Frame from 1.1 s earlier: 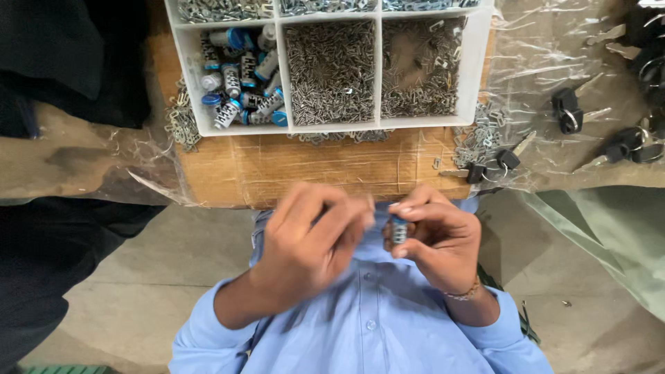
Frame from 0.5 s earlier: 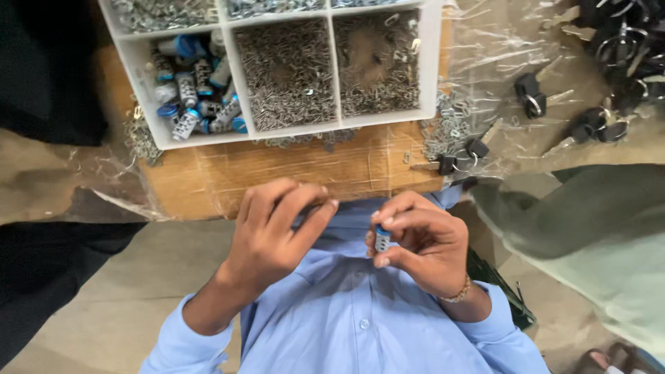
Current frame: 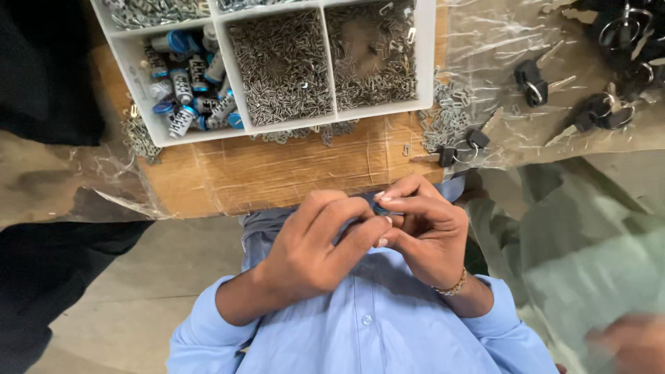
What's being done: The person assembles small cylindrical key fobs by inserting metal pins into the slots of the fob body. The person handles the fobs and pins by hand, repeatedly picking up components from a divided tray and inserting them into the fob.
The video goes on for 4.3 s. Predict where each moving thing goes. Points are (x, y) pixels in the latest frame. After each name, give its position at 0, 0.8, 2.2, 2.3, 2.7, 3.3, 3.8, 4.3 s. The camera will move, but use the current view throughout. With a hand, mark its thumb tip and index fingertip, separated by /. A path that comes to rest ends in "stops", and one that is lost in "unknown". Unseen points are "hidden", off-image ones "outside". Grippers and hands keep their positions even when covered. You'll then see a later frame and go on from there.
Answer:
silver slotted cylinder with blue cap: (381, 213) (402, 215) (344, 213) (350, 207) (364, 208) (379, 227) (363, 214) (309, 222)
left hand: (362, 235)/(373, 221) (357, 213)/(365, 194) (229, 191)/(227, 185) (231, 194)/(222, 193) (340, 236)/(341, 220) (316, 210)/(321, 192) (337, 238)/(339, 225) (280, 233)/(262, 228)
right hand: (375, 240)/(382, 207) (396, 233)/(409, 202) (344, 229)/(344, 197) (346, 227)/(350, 191) (358, 233)/(362, 201) (376, 242)/(380, 211) (364, 231)/(364, 201) (314, 243)/(309, 204)

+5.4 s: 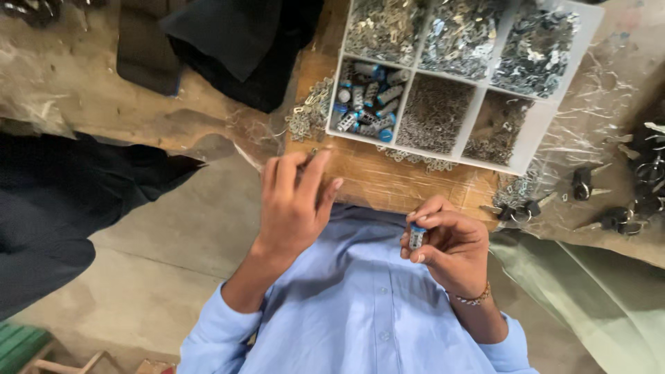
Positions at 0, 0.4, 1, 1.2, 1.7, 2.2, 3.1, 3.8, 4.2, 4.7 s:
silver slotted cylinder with blue cap: (417, 236) (410, 235) (411, 232) (413, 235) (410, 228) (419, 255) (407, 210) hidden hidden hidden
left hand: (337, 182)/(325, 151) (320, 183)/(315, 156) (331, 185)/(329, 180) (314, 171)/(309, 168) (338, 197)/(345, 192) (409, 261)/(427, 252) (388, 211)/(379, 200) (427, 161)/(441, 128) (356, 112)/(361, 92) (426, 148)/(449, 130)
right hand: (413, 254)/(421, 223) (406, 251)/(415, 222) (406, 251)/(416, 220) (407, 253)/(420, 222) (403, 244)/(418, 215) (423, 268)/(425, 241) (423, 210)/(417, 204) (472, 251)/(482, 218) (471, 153)/(485, 136) (499, 105)/(486, 98)

